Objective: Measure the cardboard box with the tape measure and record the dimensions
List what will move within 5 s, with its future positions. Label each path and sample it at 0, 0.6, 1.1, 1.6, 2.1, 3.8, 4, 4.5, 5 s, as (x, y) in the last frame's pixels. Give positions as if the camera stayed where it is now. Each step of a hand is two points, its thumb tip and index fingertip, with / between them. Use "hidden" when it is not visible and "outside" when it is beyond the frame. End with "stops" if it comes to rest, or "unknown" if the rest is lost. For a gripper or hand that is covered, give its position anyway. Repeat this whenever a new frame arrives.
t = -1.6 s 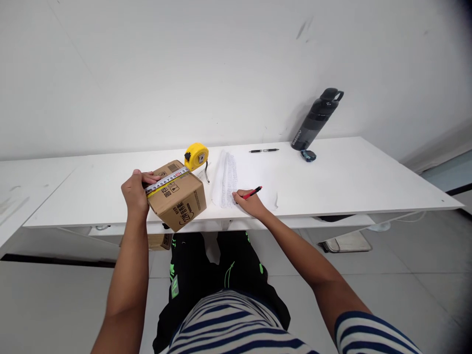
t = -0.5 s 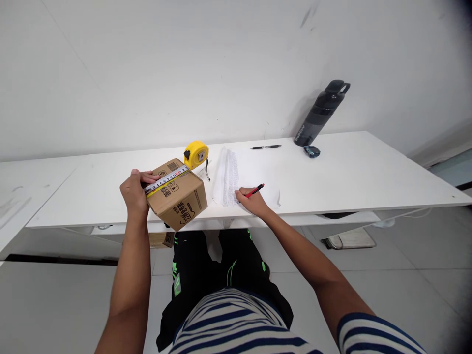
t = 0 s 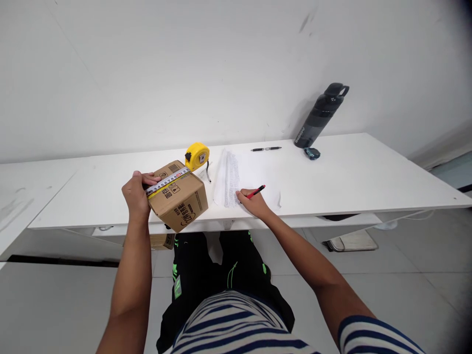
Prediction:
yellow tape measure: (197, 156) (192, 162) (190, 161) (191, 160) (191, 161) (221, 164) (227, 179) (225, 229) (228, 234)
red pen: (254, 192) (257, 200) (231, 187) (231, 185) (231, 190) (234, 187) stops
right hand: (236, 193)/(248, 200) (238, 188)/(237, 192) (241, 188)/(242, 178) (241, 188)/(242, 179) (240, 188)/(240, 182) (225, 160)/(229, 156) (229, 176)/(234, 170) (235, 224)/(227, 219) (254, 220)/(247, 218)

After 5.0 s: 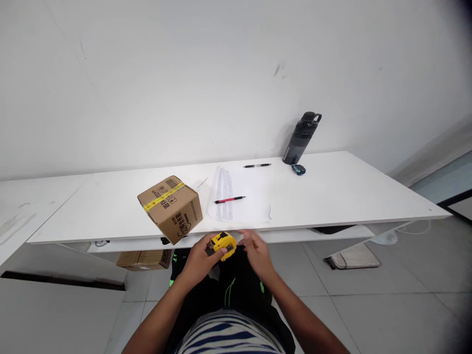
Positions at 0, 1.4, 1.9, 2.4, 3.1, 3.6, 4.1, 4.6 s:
yellow tape measure: (223, 246) (217, 222) (217, 222) (217, 221) (209, 229) (189, 176) (191, 175) (189, 225)
blue smartwatch: (298, 169) (272, 172) (270, 171) (269, 172) (263, 175) stops
left hand: (224, 250)/(221, 239) (218, 224)/(215, 216) (218, 223)/(215, 215) (218, 224)/(215, 216) (207, 247)/(202, 221) (140, 210)/(139, 227) (145, 207)/(145, 222) (160, 176)/(155, 187)
right hand: (246, 231)/(240, 230) (274, 168)/(277, 165) (265, 172)/(270, 164) (265, 176)/(270, 168) (213, 246)/(214, 212) (193, 186)/(186, 162) (196, 182)/(190, 164) (174, 231)/(176, 206)

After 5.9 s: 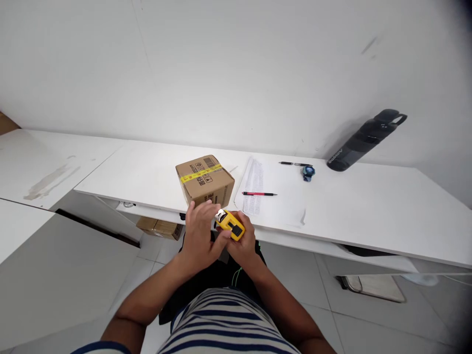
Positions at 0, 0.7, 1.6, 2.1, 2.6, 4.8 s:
cardboard box: (205, 182) (205, 182) (188, 188) (193, 181) stops
yellow tape measure: (230, 225) (232, 235) (239, 215) (210, 207) (234, 168) (188, 161)
red pen: (260, 194) (260, 194) (260, 194) (260, 194) (260, 194) (288, 194)
left hand: (226, 231)/(222, 210) (236, 239)/(229, 219) (178, 210)/(164, 197) (197, 206)/(189, 214) (164, 172)/(157, 181) (254, 196)/(249, 184)
right hand: (219, 232)/(239, 213) (225, 243)/(240, 221) (233, 222)/(245, 208) (208, 222)/(205, 198) (234, 175)/(227, 156) (279, 182)/(272, 192)

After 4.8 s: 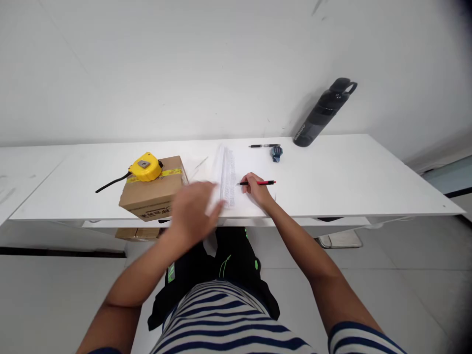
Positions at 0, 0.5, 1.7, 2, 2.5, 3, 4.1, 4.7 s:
red pen: (257, 183) (255, 175) (262, 164) (262, 164) (263, 164) (263, 163) (255, 172) (253, 173)
left hand: (217, 197)/(213, 183) (237, 197)/(234, 188) (279, 150)/(282, 142) (280, 151)/(283, 141) (280, 151)/(282, 145) (280, 150)/(283, 142) (231, 205)/(229, 193) (232, 205)/(230, 192)
right hand: (247, 172)/(242, 183) (241, 170)/(244, 180) (244, 167)/(249, 173) (245, 167)/(251, 173) (245, 167)/(251, 173) (245, 166)/(252, 172) (242, 170)/(246, 180) (242, 170)/(246, 181)

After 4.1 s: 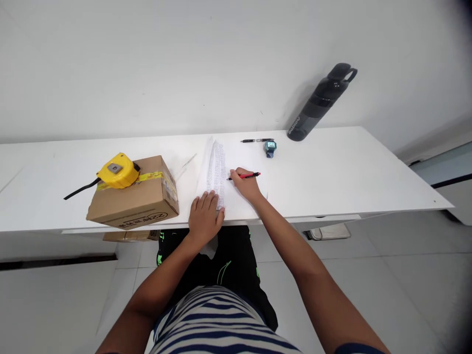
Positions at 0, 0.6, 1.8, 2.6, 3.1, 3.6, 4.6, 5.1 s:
red pen: (245, 176) (245, 177) (247, 176) (264, 172) (291, 146) (287, 150) (282, 150) hidden
right hand: (232, 172)/(237, 182) (232, 172)/(237, 183) (235, 171)/(239, 182) (256, 157)/(251, 163) (287, 129)/(275, 142) (283, 136)/(275, 138) (278, 139)/(274, 138) unknown

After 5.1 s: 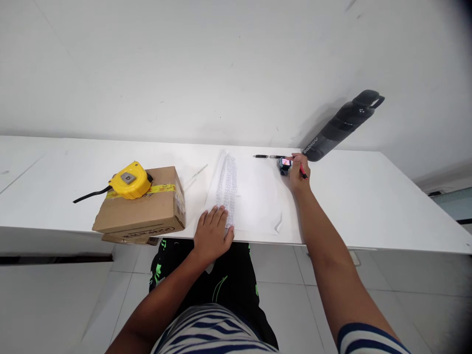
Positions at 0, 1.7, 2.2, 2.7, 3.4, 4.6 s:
red pen: hidden (302, 170) (301, 171) (305, 168) (278, 159) (242, 181)
left hand: (230, 226)/(228, 211) (230, 227)/(228, 212) (230, 227)/(228, 212) (230, 227)/(228, 212) (230, 228)/(228, 212) (102, 227)/(94, 202)

